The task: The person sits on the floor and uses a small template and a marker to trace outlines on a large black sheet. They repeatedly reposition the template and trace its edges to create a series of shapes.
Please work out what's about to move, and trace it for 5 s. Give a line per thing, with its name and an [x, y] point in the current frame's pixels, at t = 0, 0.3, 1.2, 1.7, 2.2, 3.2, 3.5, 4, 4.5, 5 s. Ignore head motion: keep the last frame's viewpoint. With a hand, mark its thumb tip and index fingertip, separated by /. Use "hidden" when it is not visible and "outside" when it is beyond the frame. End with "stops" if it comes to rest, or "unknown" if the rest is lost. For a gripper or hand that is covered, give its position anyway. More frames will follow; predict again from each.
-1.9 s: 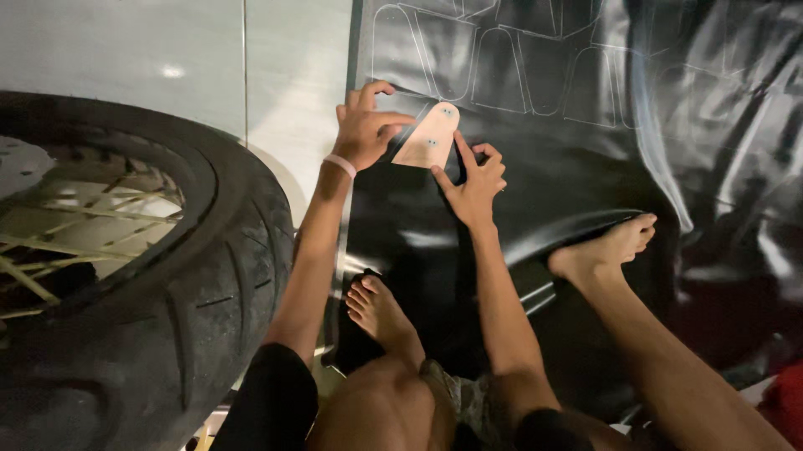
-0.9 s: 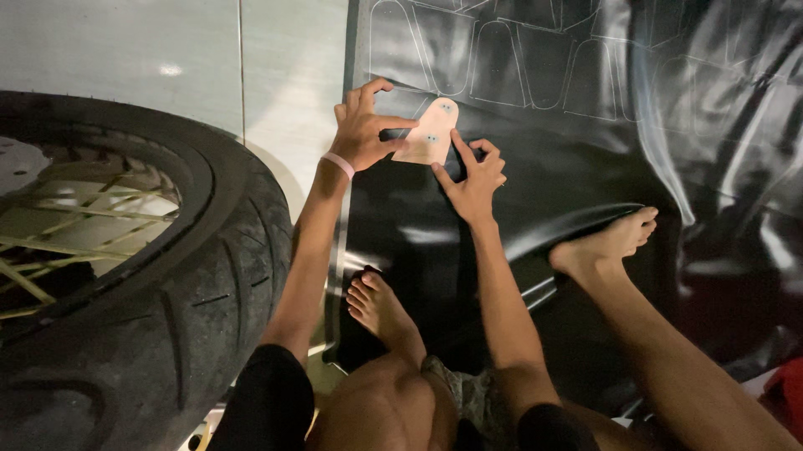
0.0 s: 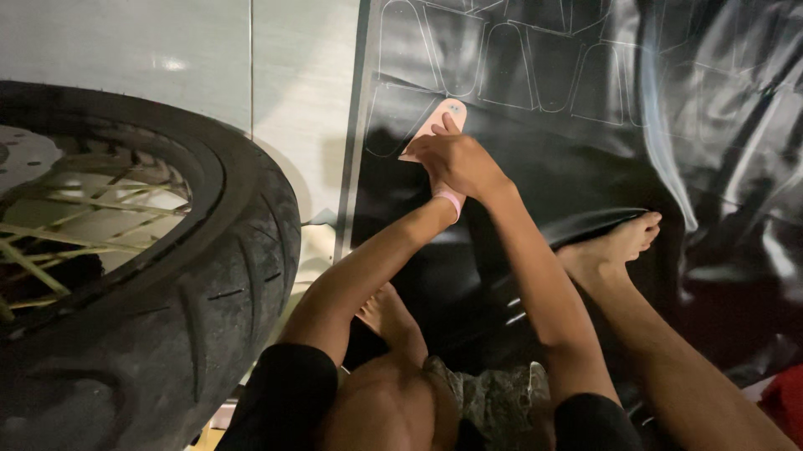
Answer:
pink tapered template: [435, 129] [430, 135] [447, 134] [455, 133] [449, 130] [446, 145] [551, 152] [551, 152] [551, 152] [541, 168]
thin marker pen: hidden hidden [446, 165] [465, 140] [472, 107] hidden hidden hidden hidden hidden
left hand: [441, 158]/[451, 125] [417, 151]/[443, 126] [431, 138]/[433, 146] [426, 145]/[421, 154] [423, 137]/[426, 144] [418, 117]/[392, 109] [482, 144]/[466, 114] [483, 181]/[472, 160] [488, 160]/[488, 143] [498, 172]/[496, 151]
right hand: [421, 159]/[412, 150] [471, 122]/[456, 114] [467, 176]/[457, 168] [483, 145]/[475, 141] [497, 107]/[486, 107] [596, 237]/[585, 226] [604, 199]/[580, 193] [567, 193]/[554, 190] [510, 202]/[558, 182] [521, 205]/[558, 175]

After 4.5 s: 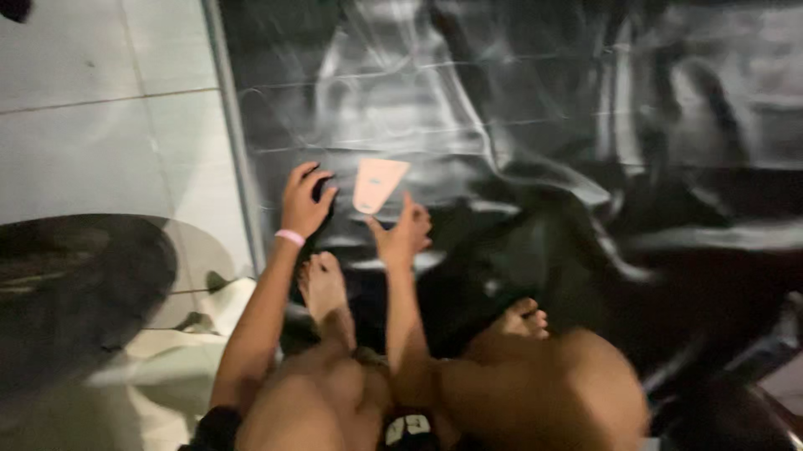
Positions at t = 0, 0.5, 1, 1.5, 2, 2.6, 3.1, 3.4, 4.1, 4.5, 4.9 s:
pink tapered template: [378, 183] [372, 188] [361, 187] [360, 190] [351, 189] [360, 181] [351, 185] [358, 184] [351, 192] stops
thin marker pen: hidden hidden hidden [424, 234] [367, 172] [361, 172] [356, 172] [377, 174] [348, 228] [348, 222] [356, 194]
left hand: [334, 189]/[329, 173] [341, 198]/[334, 180] [342, 210]/[341, 188] [342, 210]/[341, 189] [353, 214]/[363, 195] [365, 218]/[377, 201] [365, 206]/[361, 191] [352, 204]/[359, 193] [343, 213]/[353, 195] [342, 209]/[352, 195] [340, 196]/[337, 179]
right hand: [370, 222]/[410, 195] [374, 223]/[397, 190] [361, 224]/[383, 191] [359, 225]/[382, 193] [380, 175]/[374, 167] [330, 209]/[327, 207] [374, 178]/[364, 171] [394, 181]/[386, 178] [363, 235]/[353, 229] [366, 227]/[358, 223] [374, 199]/[366, 195]

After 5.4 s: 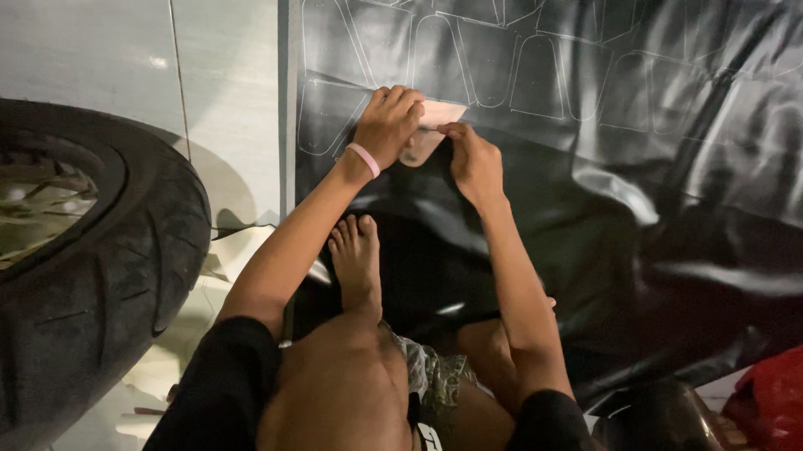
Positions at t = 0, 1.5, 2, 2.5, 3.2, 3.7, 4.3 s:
pink tapered template: [428, 129] [465, 151] [469, 145] stops
thin marker pen: [435, 128] hidden hidden hidden hidden hidden [498, 155]
left hand: [412, 133]/[417, 110] [438, 140]/[449, 127] [436, 135]/[459, 133] [446, 158]/[461, 134] [453, 166]/[476, 150] [458, 179]/[475, 164] [471, 163]/[473, 152]
right hand: [457, 137]/[447, 130] [462, 184]/[493, 159] [462, 177]/[495, 155] [462, 177]/[495, 155] [534, 162]/[550, 150] [460, 181]/[439, 170] [513, 179]/[505, 164]

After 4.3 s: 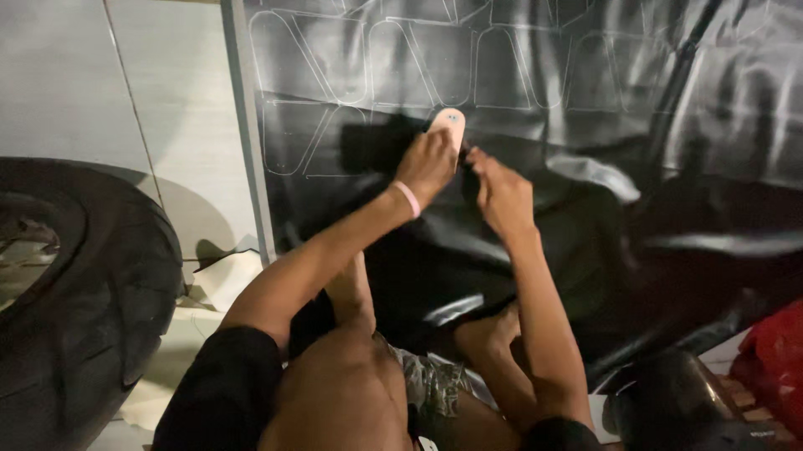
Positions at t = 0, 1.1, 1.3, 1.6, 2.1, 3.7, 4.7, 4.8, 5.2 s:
pink tapered template: [443, 137] [447, 132] [448, 132] [449, 131] [402, 132] [392, 251] [392, 251] [392, 251] [348, 239]
thin marker pen: [467, 149] [457, 135] [472, 108] [469, 103] hidden hidden [552, 294] [474, 270] [453, 246]
left hand: [444, 160]/[445, 148] [430, 138]/[444, 128] [428, 145]/[440, 132] [434, 138]/[444, 133] [405, 135]/[380, 102] [225, 358]/[228, 353] [349, 212]/[345, 195] [346, 212]/[341, 188] [343, 211]/[354, 186]
right hand: [484, 172]/[475, 157] [480, 140]/[467, 134] [503, 113]/[492, 111] [489, 108]/[481, 104] [701, 226]/[698, 211] [631, 184]/[648, 176] [529, 303]/[541, 298] [403, 261]/[435, 221] [382, 231]/[413, 195]

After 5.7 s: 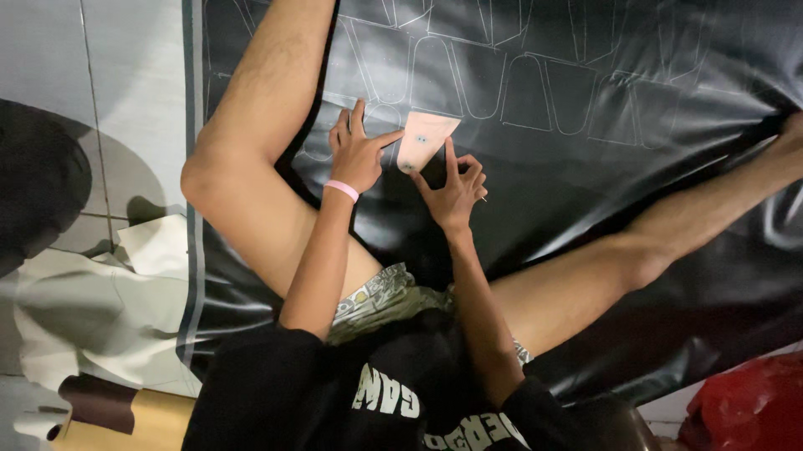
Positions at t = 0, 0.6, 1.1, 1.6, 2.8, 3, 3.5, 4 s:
thin marker pen: [483, 198] [481, 196] [451, 158] [415, 112] [436, 164] [406, 178] [426, 169] [432, 148]
left hand: [378, 154]/[402, 134] [412, 152]/[411, 136] [434, 166]/[433, 137] [414, 166]/[433, 138] [402, 168]/[419, 146] [403, 164]/[420, 146] [402, 167]/[420, 136] [400, 170]/[422, 136]
right hand: [413, 178]/[450, 141] [423, 171]/[452, 140] [414, 163]/[408, 156] [431, 118]/[423, 110] [446, 179]/[436, 172] [426, 186]/[414, 180] [440, 176]/[433, 172] [444, 158]/[436, 155]

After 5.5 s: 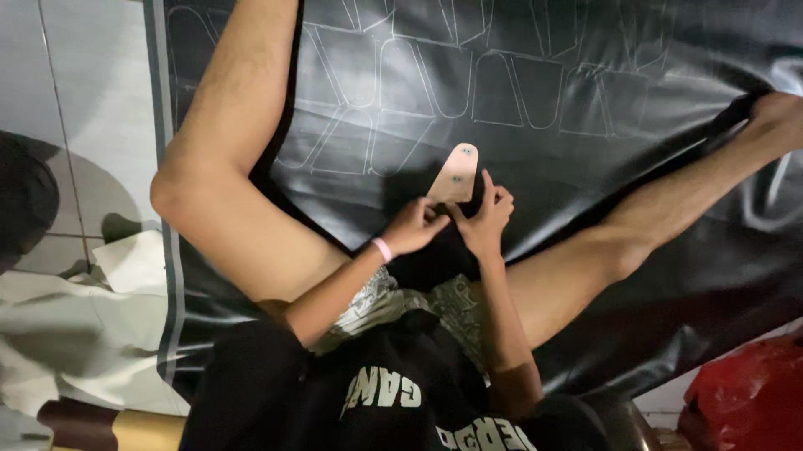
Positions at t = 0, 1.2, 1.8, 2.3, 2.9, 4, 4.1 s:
pink tapered template: [454, 177] [443, 148] [444, 141] [435, 145] stops
thin marker pen: hidden [496, 206] hidden hidden [430, 172] [456, 123] [454, 117]
left hand: [445, 217]/[435, 203] [420, 164]/[429, 145] [452, 183]/[459, 157] [445, 171]/[456, 148] [416, 156]/[428, 156] [420, 165]/[435, 158] [427, 164]/[443, 156]
right hand: [454, 203]/[484, 174] [430, 178]/[465, 148] [445, 161]/[438, 149] [467, 133]/[456, 125] [448, 194]/[435, 181] [473, 126]/[464, 126] [473, 119]/[464, 118]

